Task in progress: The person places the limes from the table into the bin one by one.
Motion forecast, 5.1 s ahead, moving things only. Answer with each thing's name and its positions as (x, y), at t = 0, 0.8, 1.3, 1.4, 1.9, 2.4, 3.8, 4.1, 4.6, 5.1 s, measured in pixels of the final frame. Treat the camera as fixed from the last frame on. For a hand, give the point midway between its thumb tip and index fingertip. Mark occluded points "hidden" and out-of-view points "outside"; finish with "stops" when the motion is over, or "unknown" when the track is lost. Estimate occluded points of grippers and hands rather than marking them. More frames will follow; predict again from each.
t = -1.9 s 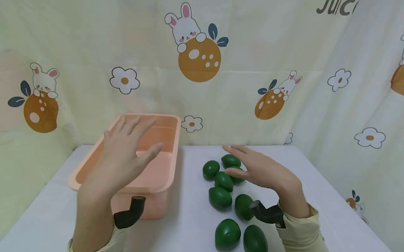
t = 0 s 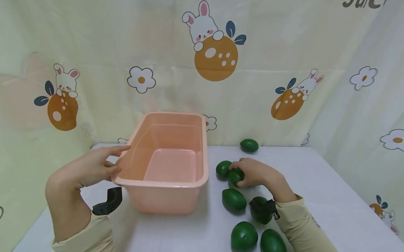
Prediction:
green lime: (236, 176) (236, 141) (218, 143) (215, 143) (199, 149) (178, 169) (178, 169) hidden hidden hidden
left hand: (138, 156) (147, 159) (144, 160) stops
right hand: (240, 175) (242, 141) (229, 145) (226, 145) (214, 153) (210, 158) (256, 151) (255, 157) (250, 164) (247, 172)

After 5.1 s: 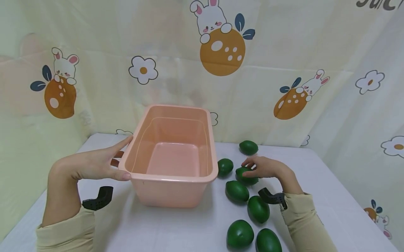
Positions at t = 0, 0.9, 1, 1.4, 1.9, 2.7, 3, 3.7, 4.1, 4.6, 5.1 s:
green lime: (247, 176) (245, 171) (246, 169) (249, 161) (245, 153) (235, 142) (226, 147) (203, 160) (169, 143) stops
right hand: (247, 170) (248, 170) (249, 168) (252, 160) (249, 152) (240, 142) (235, 149) (218, 156) (221, 155) (234, 142) (218, 165)

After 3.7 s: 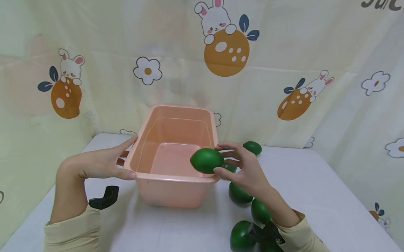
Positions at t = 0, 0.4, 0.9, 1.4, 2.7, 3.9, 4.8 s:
green lime: (207, 160) (173, 143) stops
green lime: (229, 167) (229, 167) (229, 167) (227, 169) (236, 168) (236, 148) (223, 149)
right hand: (222, 157) (225, 155) (237, 142) (221, 166) (240, 165) (239, 146) (231, 149)

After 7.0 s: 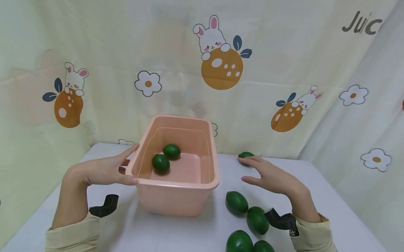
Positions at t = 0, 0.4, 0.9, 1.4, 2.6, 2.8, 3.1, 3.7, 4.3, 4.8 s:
green lime: (237, 203) (237, 203) (237, 203) (233, 205) (233, 155) (224, 160) (212, 169) (202, 178) stops
right hand: (244, 169) (248, 190) (240, 194) (235, 202) (239, 151) (232, 156) (223, 167) (213, 174) (210, 171) (210, 171)

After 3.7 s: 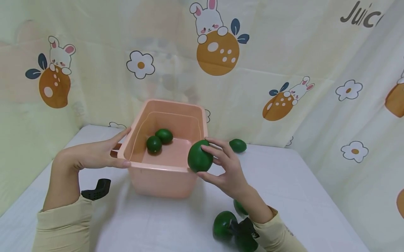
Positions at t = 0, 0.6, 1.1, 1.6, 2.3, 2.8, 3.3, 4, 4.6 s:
green lime: (200, 157) (200, 156) (199, 156) (174, 162) stops
green lime: (225, 226) (225, 226) (225, 226) (225, 226) (225, 226) (225, 226) (222, 223) (222, 194) (222, 184)
right hand: (206, 159) (204, 157) (204, 157) (197, 169) (223, 160) (218, 207) (218, 220) (221, 192) (222, 184)

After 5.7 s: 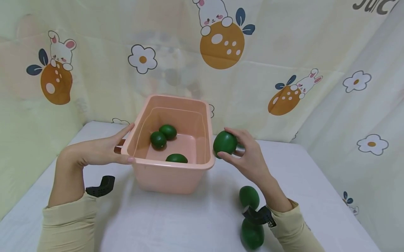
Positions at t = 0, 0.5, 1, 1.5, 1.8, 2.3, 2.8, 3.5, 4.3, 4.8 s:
green lime: (225, 144) (217, 147) (209, 152) (187, 135) stops
green lime: (249, 198) (249, 198) (249, 198) (249, 198) (249, 198) (249, 198) (247, 200) (235, 169) (234, 150) (233, 141)
right hand: (226, 141) (218, 148) (210, 157) (202, 168) (210, 163) (247, 175) (238, 190) (234, 168) (233, 148) (232, 138)

